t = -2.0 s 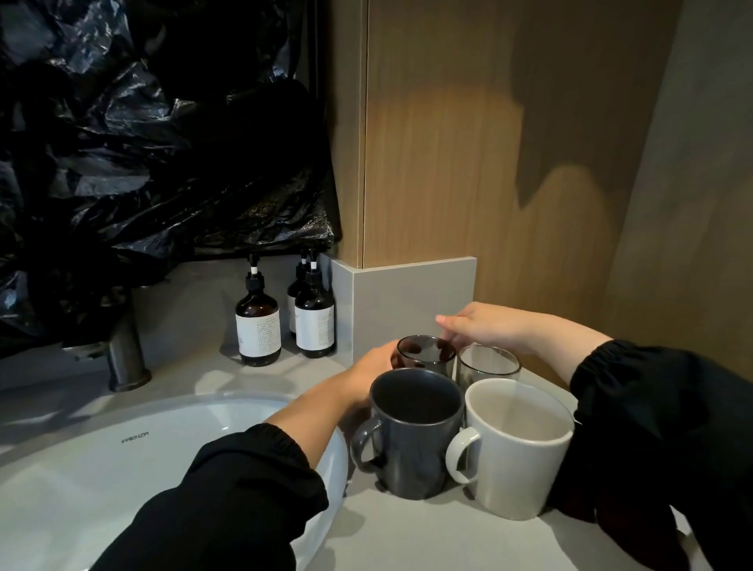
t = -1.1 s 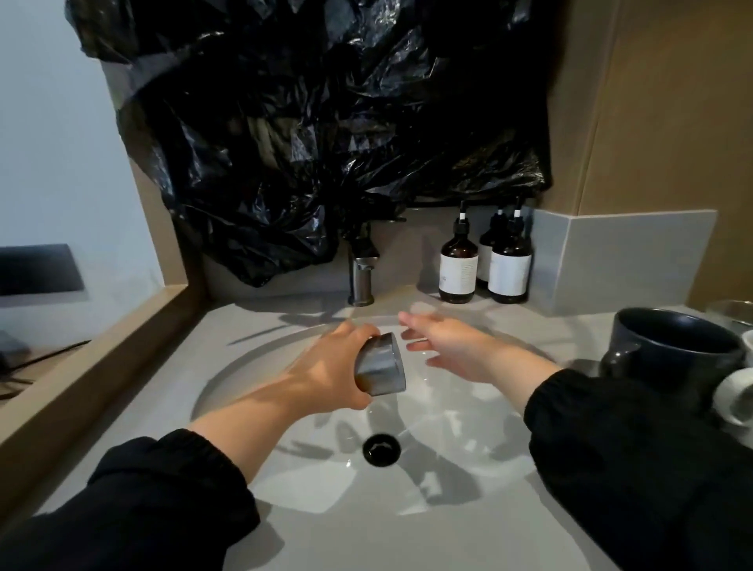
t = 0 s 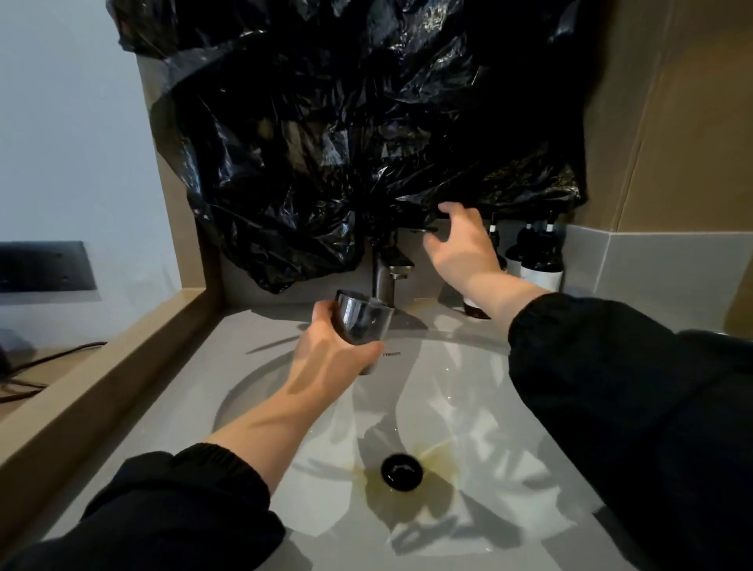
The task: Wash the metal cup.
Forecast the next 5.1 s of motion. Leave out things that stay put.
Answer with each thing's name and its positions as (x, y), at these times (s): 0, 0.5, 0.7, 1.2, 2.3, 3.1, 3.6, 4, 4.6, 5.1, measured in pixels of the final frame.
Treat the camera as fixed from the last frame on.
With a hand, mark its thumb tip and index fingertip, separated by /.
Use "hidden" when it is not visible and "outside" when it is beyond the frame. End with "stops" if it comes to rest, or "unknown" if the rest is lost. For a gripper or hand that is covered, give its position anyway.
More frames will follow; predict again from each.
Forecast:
smoky metallic-looking glass cup: (361, 321) (373, 326) (373, 327) (373, 329) (401, 350) (415, 340) (398, 338) (417, 344) (386, 350) (405, 346)
metal faucet lever: (413, 230) (405, 227) (405, 226) (401, 220) (411, 223) stops
left hand: (379, 341)/(350, 302) (382, 356)/(357, 308) (382, 355)/(355, 307) (378, 357)/(353, 307) (407, 377)/(398, 322) (392, 330)/(376, 301) (381, 314)/(376, 315) (407, 330)/(383, 306) (395, 383)/(378, 336) (417, 385)/(403, 346)
right hand: (425, 228)/(439, 202) (424, 227)/(417, 222) (426, 226)/(418, 222) (427, 213)/(417, 217) (390, 326)/(396, 332) (429, 313)/(416, 340) (406, 310)/(388, 328) (432, 319)/(414, 344) (381, 305)/(383, 321) (435, 294)/(410, 326)

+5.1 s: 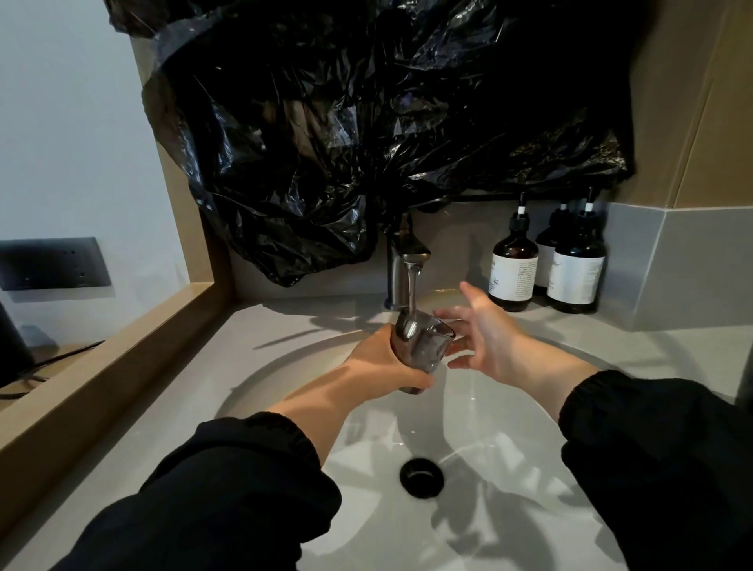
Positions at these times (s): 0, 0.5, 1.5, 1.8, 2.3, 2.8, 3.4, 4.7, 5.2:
smoky metallic-looking glass cup: (422, 341) (425, 332) (408, 335) (414, 332) (412, 342) (412, 344) (404, 353) (411, 335) (420, 334)
left hand: (435, 385)/(421, 342) (428, 358)/(400, 311) (401, 298)/(374, 312) (395, 300)/(395, 322) (390, 307)/(397, 327) (381, 320)/(396, 351) (383, 331)/(390, 354) (415, 351)/(397, 314) (414, 331)/(399, 314)
right hand: (456, 284)/(427, 319) (436, 304)/(427, 324) (419, 337)/(414, 337) (425, 318)/(423, 334) (428, 303)/(422, 349) (397, 350)/(418, 299) (394, 318)/(421, 327) (420, 309)/(408, 339) (431, 298)/(414, 341)

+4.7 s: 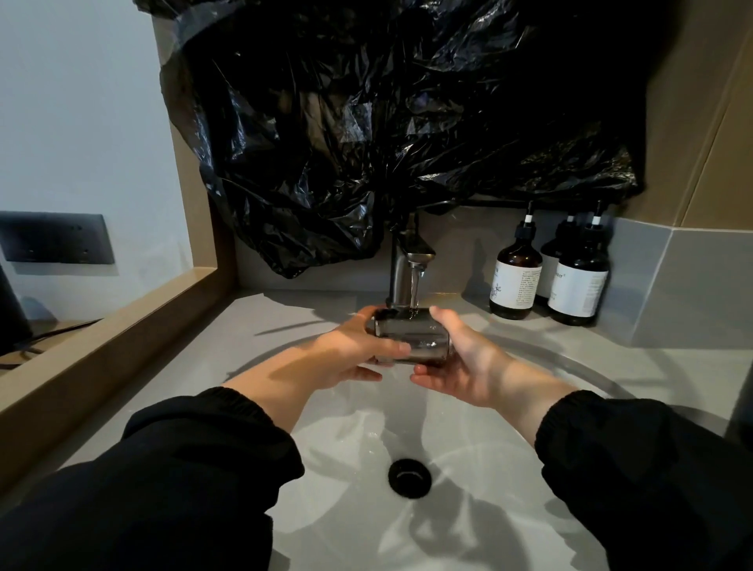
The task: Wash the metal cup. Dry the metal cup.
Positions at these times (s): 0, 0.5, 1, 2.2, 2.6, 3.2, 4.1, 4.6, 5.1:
smoky metallic-looking glass cup: (411, 336) (420, 335) (409, 337) (407, 339) (423, 326) (415, 371) (481, 337) (664, 343) (676, 365)
left hand: (413, 351)/(397, 313) (413, 331)/(399, 313) (400, 304)/(401, 324) (427, 372)/(411, 322) (431, 358)/(412, 307) (380, 342)/(415, 341) (509, 372)/(461, 333) (721, 385)/(634, 332) (731, 412)/(661, 353)
right hand: (421, 310)/(407, 339) (434, 300)/(413, 342) (419, 316)/(409, 325) (402, 305)/(407, 317) (472, 232)/(472, 214) (435, 231)/(444, 206) (556, 331)/(554, 280) outside outside

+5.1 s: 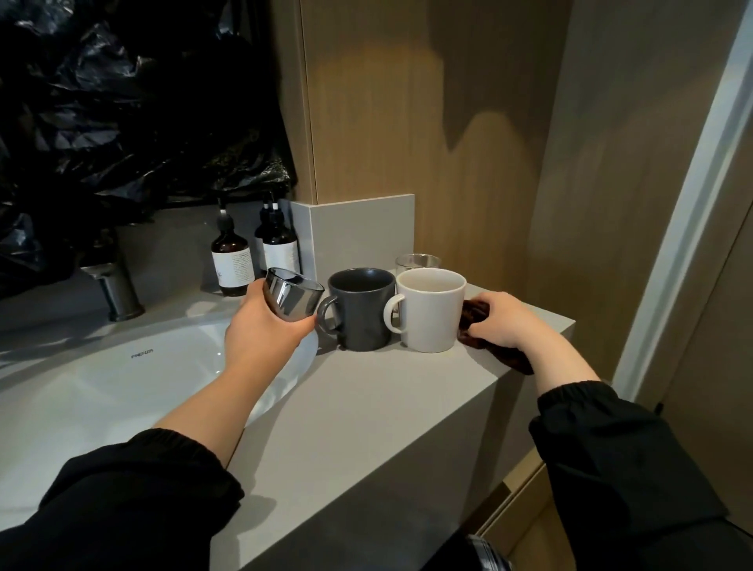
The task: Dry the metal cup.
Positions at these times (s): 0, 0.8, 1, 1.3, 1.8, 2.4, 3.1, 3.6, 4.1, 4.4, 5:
smoky metallic-looking glass cup: (292, 295) (135, 345) (87, 363) (104, 354) (89, 370) (105, 382) (104, 370) (98, 376) (104, 377) (104, 383) (144, 366)
dark brown cloth: (494, 338) (197, 308) (161, 344) (142, 347) (118, 365) (117, 375) (137, 354) (132, 380) (179, 379) (186, 376) (222, 363)
left hand: (321, 312)/(285, 291) (163, 327)/(140, 337) (111, 345)/(111, 350) (74, 325)/(131, 337) (64, 320)/(130, 342) (81, 323)/(124, 356) (72, 320)/(123, 352) (68, 322)/(121, 355) (77, 327)/(125, 360) (81, 330)/(145, 366) (123, 351)/(161, 369)
right hand: (467, 326)/(467, 308) (189, 300)/(175, 265) (149, 326)/(127, 298) (121, 331)/(100, 299) (89, 367)/(79, 357) (102, 370)/(88, 363) (115, 343)/(109, 337) (104, 373)/(95, 363) (139, 333)/(123, 327) (127, 358)/(114, 343) (165, 342)/(160, 336)

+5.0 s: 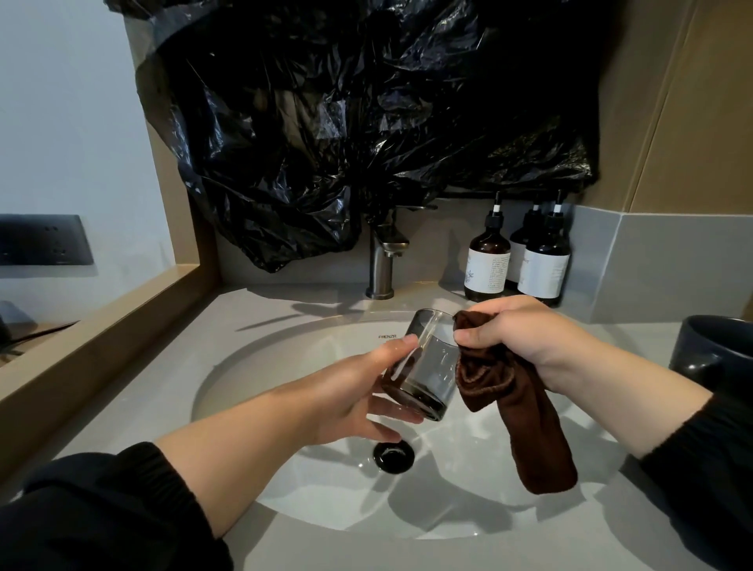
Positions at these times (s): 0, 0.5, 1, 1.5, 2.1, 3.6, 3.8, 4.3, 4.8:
smoky metallic-looking glass cup: (425, 364) (407, 350) (406, 344) (403, 351) (405, 338) (393, 346) (396, 352) (405, 357) (396, 344)
dark brown cloth: (513, 394) (492, 359) (462, 350) (447, 347) (486, 376) (421, 370) (444, 376) (458, 360) (463, 358)
left hand: (422, 344)/(431, 370) (410, 330)/(410, 356) (401, 319)/(417, 352) (403, 320)/(418, 350) (389, 309)/(423, 351) (393, 315)/(417, 348) (399, 314)/(417, 345) (407, 319)/(420, 347) (385, 304)/(427, 348)
right hand: (449, 344)/(444, 335) (453, 293)/(471, 282) (437, 308)/(430, 297) (425, 336)/(411, 325) (456, 298)/(447, 294) (401, 367)/(383, 356) (417, 338)/(402, 325) (435, 318)/(423, 306) (442, 311)/(430, 289)

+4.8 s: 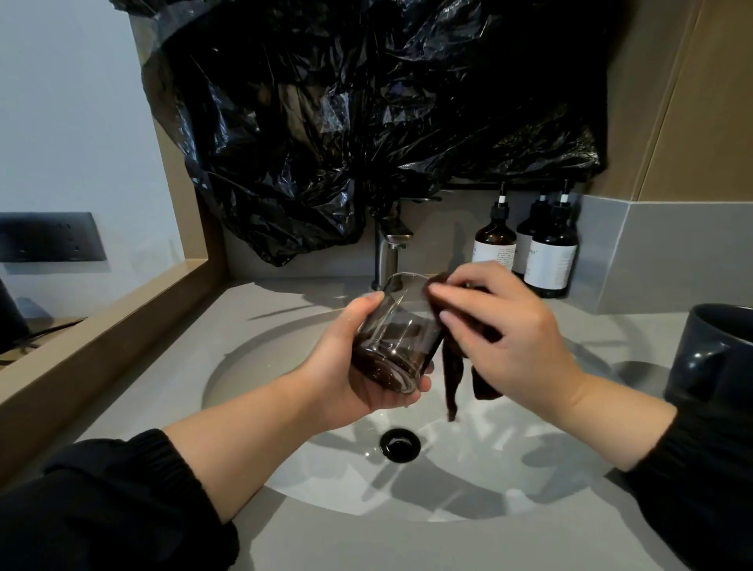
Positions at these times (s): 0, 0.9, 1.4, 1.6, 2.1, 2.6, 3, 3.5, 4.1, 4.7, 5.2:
smoky metallic-looking glass cup: (400, 334) (426, 363) (399, 334) (411, 339) (406, 331) (405, 325) (418, 340) (423, 348) (414, 335) (409, 326) (408, 326)
dark brown cloth: (466, 347) (507, 389) (435, 341) (459, 344) (461, 350) (475, 366) (503, 377) (493, 362) (460, 333) (447, 335) (484, 369)
left hand: (389, 295)/(431, 338) (438, 352)/(434, 364) (402, 309)/(425, 339) (411, 314)/(427, 343) (402, 301)/(431, 335) (388, 297)/(436, 341) (404, 309)/(439, 345) (428, 324)/(437, 348) (408, 304)/(435, 336) (398, 295)/(438, 338) (387, 294)/(433, 344)
right hand: (445, 301)/(433, 279) (447, 333)/(451, 337) (415, 339)/(399, 317) (438, 310)/(430, 300) (436, 320)/(436, 318) (454, 291)/(443, 298) (454, 324)/(452, 321) (457, 281)/(456, 295) (437, 312)/(423, 297) (435, 328)/(417, 304) (443, 313)/(439, 309)

